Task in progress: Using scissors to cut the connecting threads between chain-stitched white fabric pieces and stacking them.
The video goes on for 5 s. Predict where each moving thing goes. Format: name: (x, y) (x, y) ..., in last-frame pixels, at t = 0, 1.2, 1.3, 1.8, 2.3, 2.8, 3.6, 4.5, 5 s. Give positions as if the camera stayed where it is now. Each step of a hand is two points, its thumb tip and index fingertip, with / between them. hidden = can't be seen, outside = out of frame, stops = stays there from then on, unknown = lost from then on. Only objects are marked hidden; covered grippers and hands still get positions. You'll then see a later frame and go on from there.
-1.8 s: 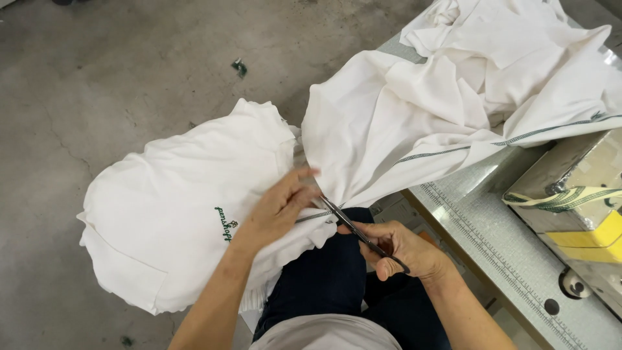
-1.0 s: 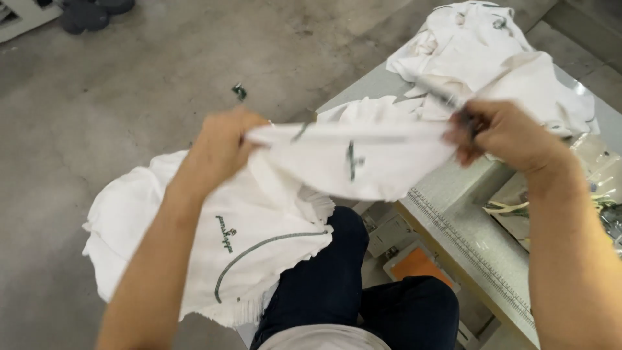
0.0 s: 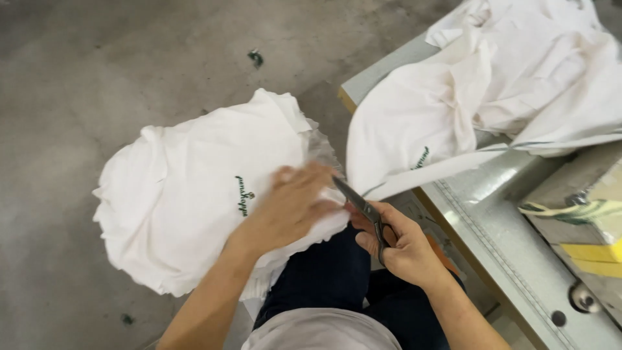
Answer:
black metal scissors: (369, 216) (358, 232) (362, 229) (515, 83) (436, 141) (372, 192) (372, 238) (361, 224) (485, 112)
white fabric panel with green stitching: (214, 190) (204, 197) (203, 203) (203, 203) (203, 203) hidden hidden hidden hidden
white fabric panel with green stitching: (413, 126) (428, 132) (425, 136) (378, 98) (153, 129) (210, 186) (212, 191) (215, 206) (215, 206)
white fabric panel with green stitching: hidden hidden hidden hidden (437, 83) (419, 116) (414, 128) (424, 122) (381, 108)
left hand: (325, 207)/(335, 189) (355, 190)/(354, 188) (360, 204)/(355, 200) (284, 60)/(294, 56) outside (197, 210)/(205, 193) (339, 216)/(337, 213) (375, 197)/(378, 188) (282, 92)/(285, 86)
right hand: (362, 238)/(355, 207) (368, 279)/(342, 221) (367, 279)/(344, 212) (491, 113)/(487, 112) (404, 160)/(401, 143) (362, 211)/(360, 203) (393, 269)/(350, 230) (370, 274)/(348, 214) (472, 139)/(462, 129)

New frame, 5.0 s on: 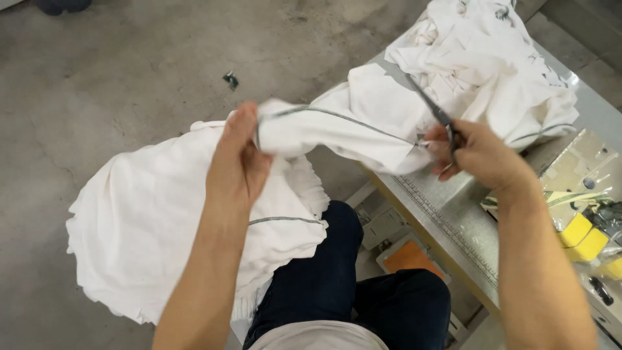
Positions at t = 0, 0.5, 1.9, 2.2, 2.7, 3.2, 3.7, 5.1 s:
black metal scissors: (442, 119) (410, 117) (345, 240) (343, 243) (435, 118) (461, 86) (351, 201) (334, 237)
white fabric panel with green stitching: (345, 122) (99, 109) (173, 220) (176, 228) (176, 228) (176, 228) hidden hidden
white fabric panel with green stitching: hidden hidden (376, 144) (384, 137) (334, 137) (156, 79) (185, 211) (173, 224)
right hand: (433, 145)/(424, 136) (370, 134)/(374, 117) (355, 287)/(332, 233) (357, 292)/(329, 236) (424, 154)/(430, 114) (399, 110)/(410, 103) (345, 224)/(338, 212) (348, 279)/(317, 227)

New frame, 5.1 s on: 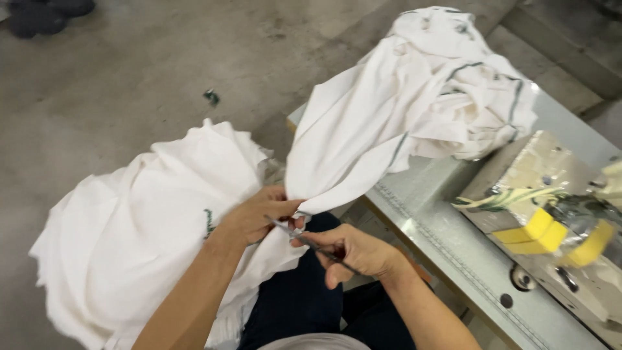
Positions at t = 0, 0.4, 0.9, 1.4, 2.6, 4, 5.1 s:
black metal scissors: (313, 246) (374, 119) (367, 77) (330, 218) (316, 246) (355, 189) (309, 213)
white fabric panel with green stitching: (345, 141) (281, 152) (83, 87) (163, 228) (157, 219) (157, 219) hidden
white fabric panel with green stitching: hidden hidden hidden (331, 147) (329, 152) (76, 200) (153, 251)
white fabric panel with green stitching: hidden hidden hidden hidden (437, 139) (333, 135) (339, 160)
left hand: (305, 202)/(305, 202) (206, 165)/(207, 157) outside (82, 330)/(40, 328) (282, 222)/(306, 210) outside (179, 329)/(175, 318)
right hand: (328, 286)/(296, 237) (373, 154)/(367, 111) (332, 100)/(339, 94) (325, 228)/(320, 217) (325, 292)/(301, 235) (323, 194)/(323, 193) (296, 239)/(305, 231)

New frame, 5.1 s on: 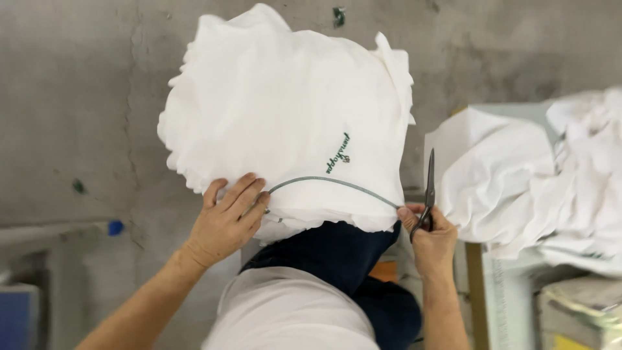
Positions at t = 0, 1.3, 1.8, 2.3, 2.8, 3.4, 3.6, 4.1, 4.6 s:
black metal scissors: (429, 197) (450, 216) (428, 266) (426, 241) (428, 232) (543, 209) outside outside outside
white fabric panel with green stitching: (292, 126) (307, 126) (322, 126) (336, 123) (329, 124) (433, 202) stops
white fabric panel with green stitching: (491, 175) (500, 181) (500, 184) (500, 184) (492, 190) (467, 176) (484, 172) (521, 157) outside
left hand: (262, 206)/(270, 196) (423, 226)/(431, 205) (415, 217)/(406, 216) (415, 218)/(431, 200) (395, 210)/(423, 210) (514, 84)/(487, 117) (512, 62)/(504, 66) (539, 49)/(487, 66) unknown
right hand: (397, 208)/(409, 208) (425, 222)/(431, 221) (440, 303)/(406, 243) (426, 283)/(406, 222) (416, 260)/(405, 220) (531, 241)/(535, 212) (594, 243)/(593, 238) outside outside

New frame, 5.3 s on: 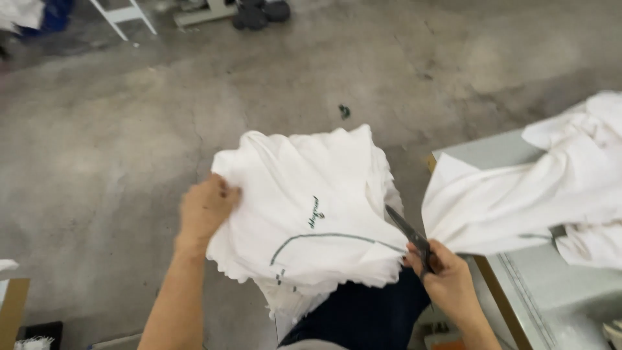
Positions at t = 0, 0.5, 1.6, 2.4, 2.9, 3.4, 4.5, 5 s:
black metal scissors: (415, 241) (413, 239) (410, 239) (425, 297) (412, 271) (478, 258) (417, 232) (440, 245)
white fabric panel with green stitching: (496, 204) (494, 203) (523, 204) (501, 211) (504, 212) (515, 202) (279, 188) (293, 210)
left hand: (230, 187)/(218, 189) (234, 195)/(232, 199) (263, 207)/(265, 191) (397, 255)/(390, 262) (426, 222)/(419, 238) (420, 208)/(425, 185) (193, 254)/(173, 247) (425, 267)/(421, 256)
right hand: (408, 260)/(409, 251) (407, 259)/(408, 250) (403, 259)/(402, 250) (445, 331)/(398, 280) (405, 320)/(401, 257) (448, 275)/(472, 239) (416, 257)/(408, 247) (431, 271)/(427, 252)

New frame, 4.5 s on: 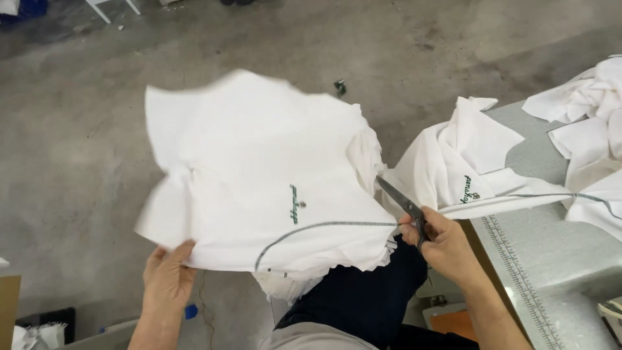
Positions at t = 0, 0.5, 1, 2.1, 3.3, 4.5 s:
black metal scissors: (410, 209) (434, 221) hidden (410, 230) (494, 186) (502, 96)
white fabric panel with green stitching: (262, 170) (278, 193) (265, 196) (280, 200) stops
white fabric panel with green stitching: (462, 165) (465, 172) (462, 170) (458, 176) (330, 108) (312, 78)
left hand: (183, 241)/(163, 235) (417, 244)/(413, 233) (393, 226)/(385, 233) (415, 209)/(411, 207) (122, 155)/(120, 142) unknown
right hand: (409, 235)/(401, 224) (425, 247)/(421, 229) unknown

